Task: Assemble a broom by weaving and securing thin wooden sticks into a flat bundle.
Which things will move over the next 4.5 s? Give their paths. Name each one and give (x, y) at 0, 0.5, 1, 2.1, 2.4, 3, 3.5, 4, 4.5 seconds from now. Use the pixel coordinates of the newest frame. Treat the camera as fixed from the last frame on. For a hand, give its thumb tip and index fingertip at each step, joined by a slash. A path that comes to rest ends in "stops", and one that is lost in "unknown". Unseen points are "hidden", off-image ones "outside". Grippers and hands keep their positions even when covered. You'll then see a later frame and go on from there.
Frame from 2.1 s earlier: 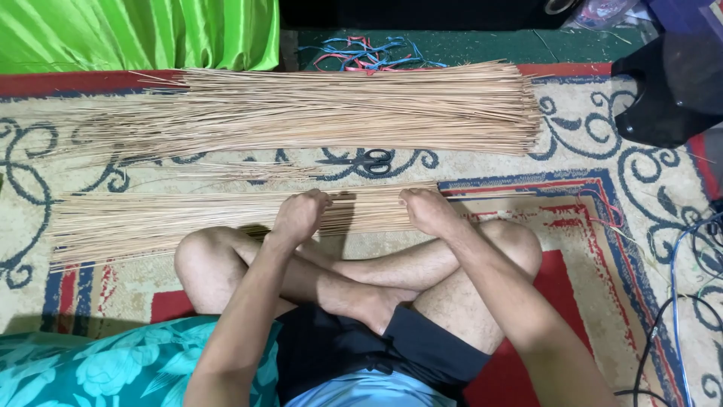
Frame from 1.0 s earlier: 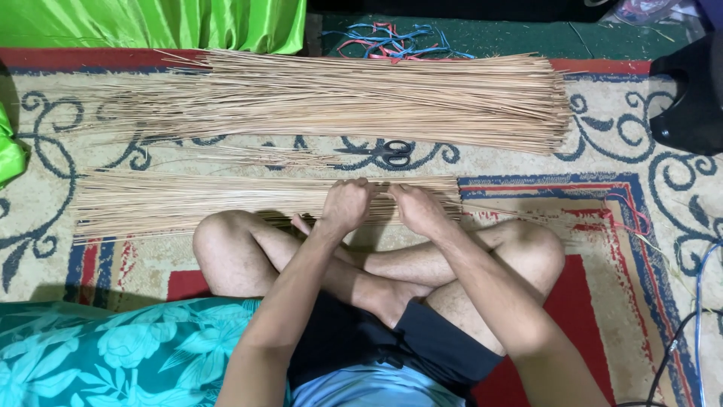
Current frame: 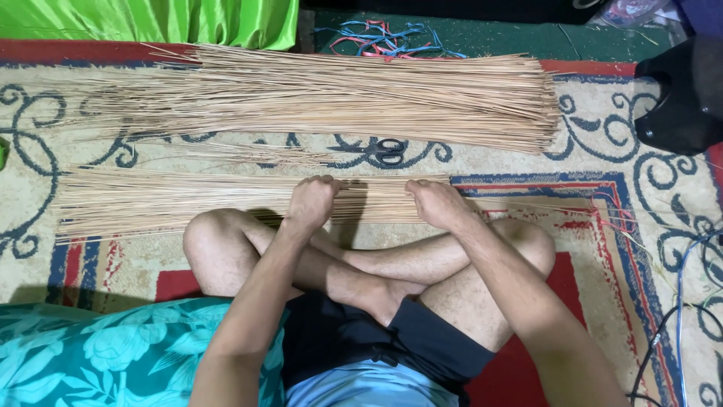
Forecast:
black-handled scissors: (373, 149) (373, 149) (373, 149) (381, 156) (387, 151) (348, 160) (339, 160) (337, 159) (384, 150)
small bunch of thin wooden sticks: (474, 199) (480, 209) (479, 207) (443, 202) (445, 210) (451, 215) stops
left hand: (329, 192)/(334, 198) (320, 181)/(331, 182) (331, 176)/(331, 166) (320, 174)/(318, 165) (323, 172)/(320, 163) (324, 175)/(323, 168) stops
right hand: (417, 200)/(409, 198) (405, 194)/(393, 191) (397, 189)/(387, 189) (395, 164)/(394, 153) (404, 166)/(410, 160) (359, 168)/(369, 158) (345, 167)/(358, 153) (347, 161)/(354, 150) (400, 157)/(400, 147)

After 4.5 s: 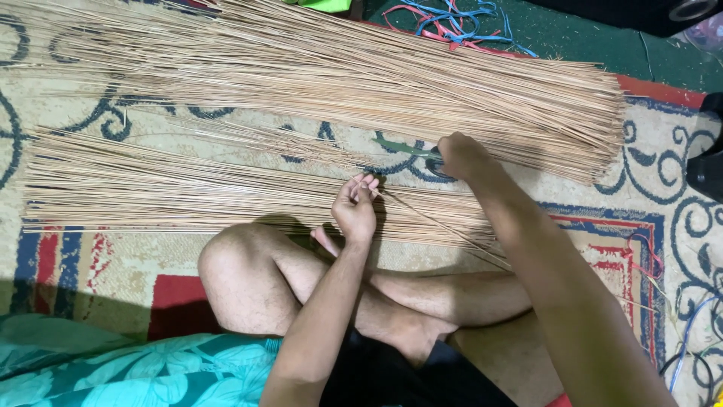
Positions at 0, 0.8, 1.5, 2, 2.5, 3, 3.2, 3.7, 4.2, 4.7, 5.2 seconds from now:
small bunch of thin wooden sticks: (503, 258) (479, 222) (515, 224) (522, 224) (450, 212) (400, 204) (374, 203) (305, 187) (298, 178) (298, 175) hidden
left hand: (363, 185)/(362, 173) (318, 161)/(313, 151) (379, 206)/(385, 210) (411, 217)/(412, 215) (377, 214)/(377, 210) (371, 214)/(371, 213) (386, 219)/(385, 218) (371, 198)/(369, 197) (364, 200)/(365, 201) stops
right hand: (444, 168)/(444, 155) (455, 220)/(447, 222) (459, 222)/(454, 216) (443, 220)/(438, 215) (464, 224)/(458, 215) (481, 226)/(474, 214) (463, 227)/(457, 216) (506, 213)/(503, 209) (488, 211)/(482, 210) (485, 208)/(480, 205) (495, 206)/(490, 202)

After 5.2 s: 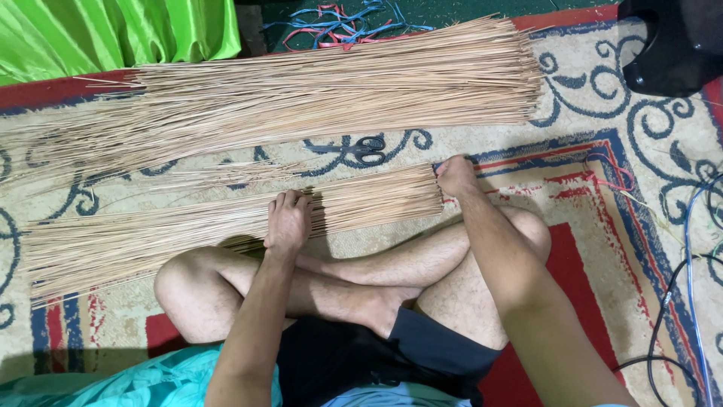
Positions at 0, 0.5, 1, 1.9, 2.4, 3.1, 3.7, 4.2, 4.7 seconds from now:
small bunch of thin wooden sticks: hidden hidden hidden hidden hidden hidden hidden (292, 116) (259, 132)
left hand: (311, 210)/(307, 204) (324, 223)/(319, 218) (321, 250)/(317, 249) (321, 250)/(319, 251) (298, 196)/(303, 193) (259, 147)/(261, 145) (277, 139)/(273, 136) (282, 131)/(278, 121) (283, 133)/(281, 134)
right hand: (442, 176)/(437, 173) (434, 188)/(436, 187) (419, 216)/(427, 213) (373, 223)/(393, 215) (321, 167)/(332, 166) (312, 137)/(314, 138) (303, 127)/(304, 129) (308, 119)/(308, 117) (350, 124)/(351, 125)

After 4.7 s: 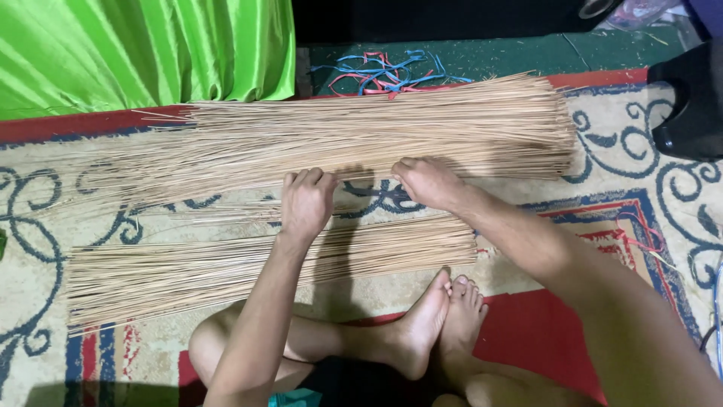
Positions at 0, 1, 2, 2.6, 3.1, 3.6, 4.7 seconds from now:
small bunch of thin wooden sticks: (311, 181) (310, 249) (294, 247) (278, 250) (279, 253) (282, 250) (287, 267)
left hand: (335, 183)/(333, 184) (383, 250)/(379, 249) (381, 246)/(381, 248) (393, 243)/(390, 241) (395, 246)/(395, 243) (395, 247)/(394, 244) (392, 234)/(391, 236)
right hand: (399, 178)/(399, 178) (401, 242)/(401, 240) (442, 242)/(440, 242) (468, 239)/(464, 238) (469, 238)/(473, 235) (480, 237)/(481, 236) (479, 201)/(483, 193)

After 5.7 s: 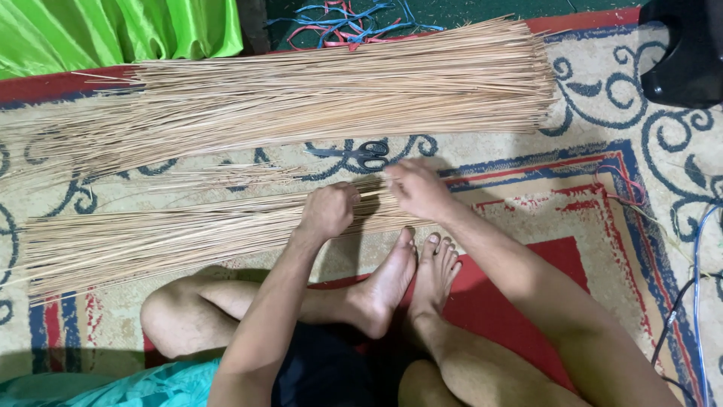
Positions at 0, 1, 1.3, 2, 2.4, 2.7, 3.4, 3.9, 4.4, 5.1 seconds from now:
small bunch of thin wooden sticks: (249, 220) (301, 198) (357, 189) (358, 212) (369, 210) (396, 205) (421, 211) (435, 234) (429, 233) (411, 227)
left hand: (349, 203)/(354, 205) (320, 202)/(321, 203) (338, 195)/(338, 196) (317, 220)/(317, 225) (301, 226)/(309, 226) (292, 226)/(296, 225) (299, 229)/(305, 228) (294, 220)/(284, 217) (292, 211)/(288, 202) (283, 206)/(279, 198)
right hand: (388, 185)/(382, 175) (402, 188)/(400, 187) (387, 202)/(381, 193) (343, 225)/(339, 221) (351, 223)/(348, 217) (359, 220)/(355, 216) (364, 228)/(354, 222) (352, 227)/(342, 226) (348, 224)/(340, 229) (373, 177)/(377, 162)

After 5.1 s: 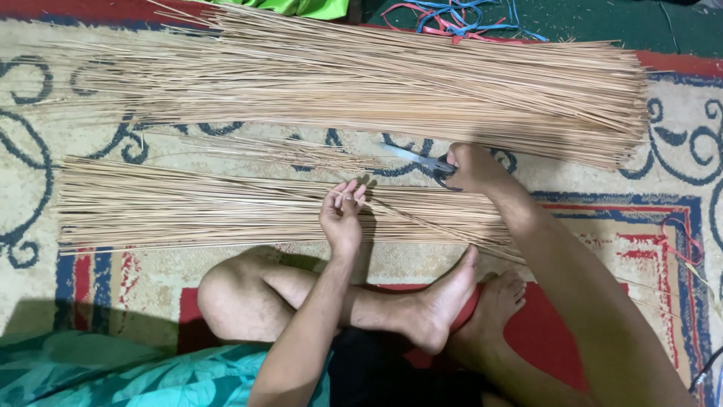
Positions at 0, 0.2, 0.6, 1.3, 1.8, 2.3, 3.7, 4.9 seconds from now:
black-handled scissors: (427, 163) (409, 175) (382, 185) (378, 187) (429, 155) (440, 159) stops
small bunch of thin wooden sticks: (486, 245) (487, 251) (490, 259) (490, 261) (492, 260) (519, 258) (514, 220) (331, 203)
left hand: (348, 195)/(344, 185) (351, 195)/(348, 183) (358, 199)/(357, 185) (362, 203)/(363, 188) (361, 202)/(361, 188) (351, 195)/(348, 185) (355, 220)/(357, 216) (380, 211)/(383, 206)
right hand: (447, 181)/(453, 166) (425, 209)/(442, 186) (400, 202)/(413, 185) (389, 200)/(402, 181) (442, 172)/(451, 165) (407, 218)/(406, 225) (458, 217)/(458, 212) (497, 232)/(494, 224)

